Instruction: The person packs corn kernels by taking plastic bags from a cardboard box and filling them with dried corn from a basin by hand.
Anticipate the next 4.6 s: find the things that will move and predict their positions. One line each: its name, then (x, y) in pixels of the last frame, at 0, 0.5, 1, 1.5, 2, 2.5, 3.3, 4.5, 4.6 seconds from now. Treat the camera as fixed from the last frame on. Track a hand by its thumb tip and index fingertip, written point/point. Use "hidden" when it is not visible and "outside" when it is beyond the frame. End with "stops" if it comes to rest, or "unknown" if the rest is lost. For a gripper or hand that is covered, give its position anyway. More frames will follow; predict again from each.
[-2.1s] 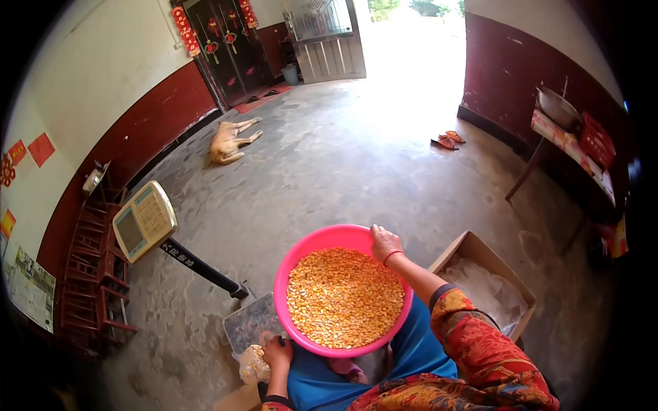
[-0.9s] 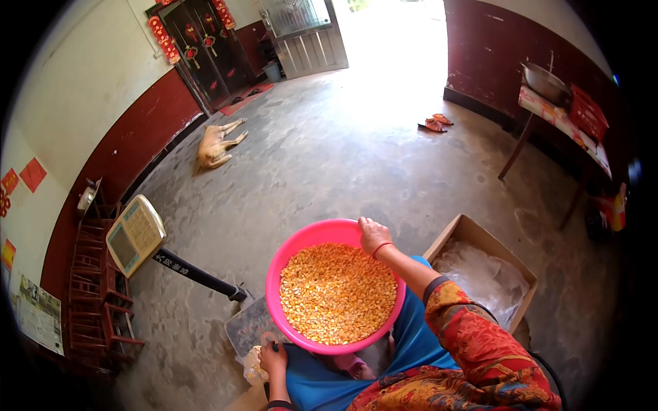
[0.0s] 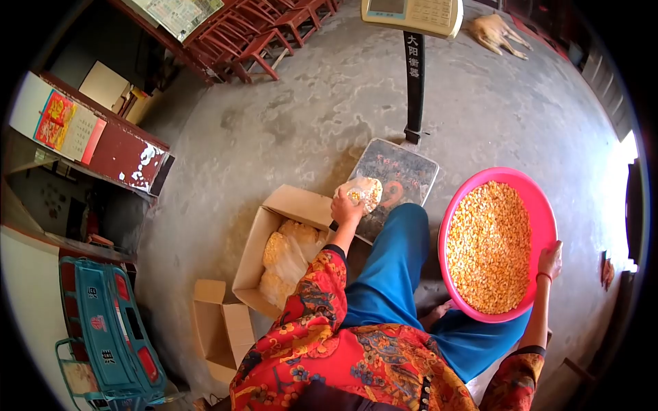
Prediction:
pink plastic basin of corn kernels: (498, 245) (497, 245) (499, 243) (501, 243) (491, 244) (501, 250) (505, 256) (499, 249) (498, 248)
small tied plastic bag of corn: (363, 193) (361, 188) (278, 235) (272, 281) (292, 287) stops
left hand: (362, 202)/(342, 187) (350, 173)/(349, 177) (238, 215)/(241, 214) (257, 287)/(256, 284) (338, 191)/(329, 176) (473, 187)/(474, 167) (478, 197)/(494, 173) (497, 232)/(504, 219) (497, 232)/(504, 219)
right hand: (549, 249)/(556, 243) (547, 249)/(556, 241) (549, 247)/(557, 241) (551, 248)/(558, 241) (549, 251)/(555, 242) (550, 251)/(554, 248) (544, 252)/(554, 248) (526, 332)/(527, 331) (500, 345)/(507, 342)

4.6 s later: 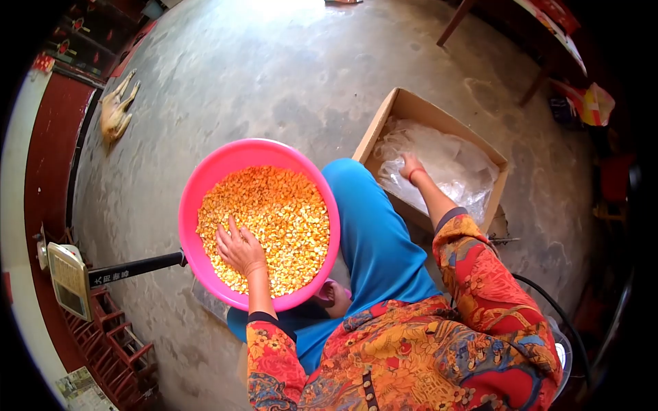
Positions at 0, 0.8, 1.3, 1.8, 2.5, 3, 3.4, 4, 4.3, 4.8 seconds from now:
clear thin plastic bag: hidden (436, 178) (435, 179) (396, 134) (226, 267) (240, 272) (228, 269) (233, 269) (227, 288) (243, 276)
right hand: (401, 166)/(399, 153) (401, 179)/(397, 156) (435, 162)/(434, 164) (434, 107)/(427, 111) (261, 295)/(252, 297) (266, 269)/(259, 269) (294, 229)/(285, 238) (255, 264)/(246, 262) (258, 275)/(251, 280) (286, 273)/(288, 278)

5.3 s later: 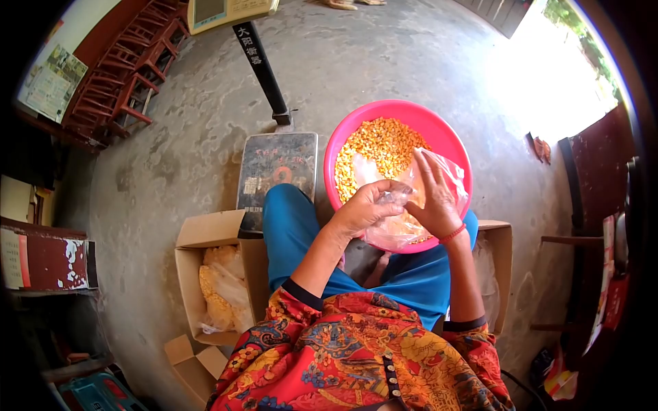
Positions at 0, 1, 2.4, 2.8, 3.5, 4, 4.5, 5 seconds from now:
left hand: (402, 205)/(407, 185) (373, 179)/(376, 172) (368, 171)/(381, 161) (374, 194)/(378, 172) (376, 196)/(385, 184) (375, 190)/(380, 177) (373, 197)/(382, 181) (374, 200)/(381, 182)
right hand: (409, 196)/(418, 152) (440, 197)/(440, 179) (391, 224)/(388, 225) (391, 231)/(386, 221) (409, 191)/(419, 155) (403, 202)/(402, 175) (400, 198)/(400, 175) (406, 171)/(406, 160)

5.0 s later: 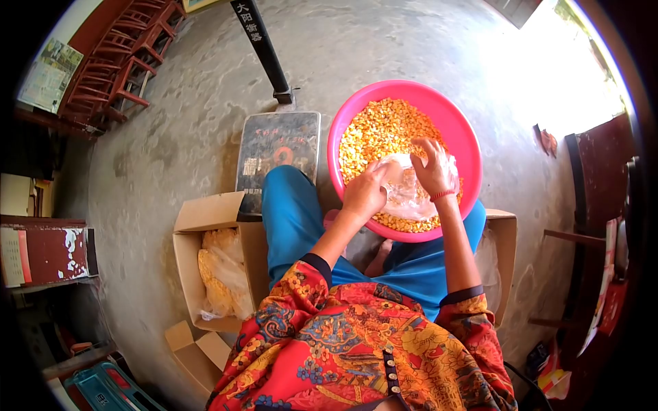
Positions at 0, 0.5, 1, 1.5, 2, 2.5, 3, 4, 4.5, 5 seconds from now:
right hand: (415, 156)/(416, 144) (375, 141)/(377, 126) (403, 117)/(396, 123) (419, 149)/(411, 153) (405, 163)/(401, 173) (423, 132)/(424, 130) (431, 134)/(425, 138) (422, 132)/(414, 135) (396, 141)/(396, 134) (432, 130)/(425, 129)

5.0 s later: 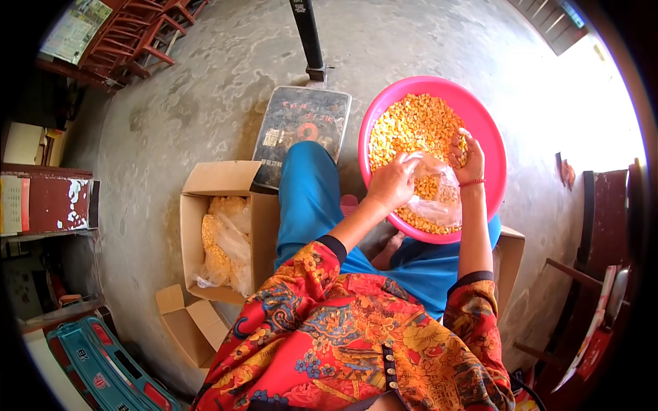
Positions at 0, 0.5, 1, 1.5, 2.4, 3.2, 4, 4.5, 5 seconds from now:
left hand: (409, 179)/(417, 165) (407, 180)/(417, 164) (409, 178)/(418, 164) (414, 189)/(425, 179) (412, 183)/(420, 163) (416, 188)/(425, 180) (416, 184)/(424, 169) (416, 187)/(427, 176) (416, 181)/(427, 176)
right hand: (467, 135)/(460, 133) (438, 165)/(436, 162) (458, 165)/(457, 160) (406, 129)/(417, 115) (452, 150)/(444, 155) (439, 139)/(447, 132) (469, 126)/(464, 130) (454, 146)/(446, 151) (412, 135)/(421, 125)

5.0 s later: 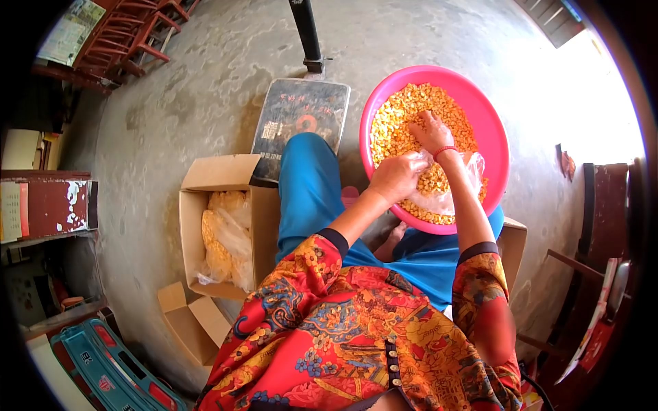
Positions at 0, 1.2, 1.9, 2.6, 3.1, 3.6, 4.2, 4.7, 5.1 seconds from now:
left hand: (419, 171)/(430, 165) (411, 168)/(426, 140) (416, 175)/(437, 164) (415, 176)/(433, 165) (413, 171)/(424, 145) (414, 172)/(429, 153) (417, 172)/(430, 159) (411, 166)/(417, 132) (410, 167)/(417, 130)
right hand: (413, 125)/(422, 115) (440, 150)/(433, 148) (455, 128)/(456, 122) (432, 117)/(425, 121) (460, 127)/(453, 135) (467, 132)/(464, 134) (435, 131)/(435, 131) (472, 109)/(463, 110) (437, 163)/(431, 163)

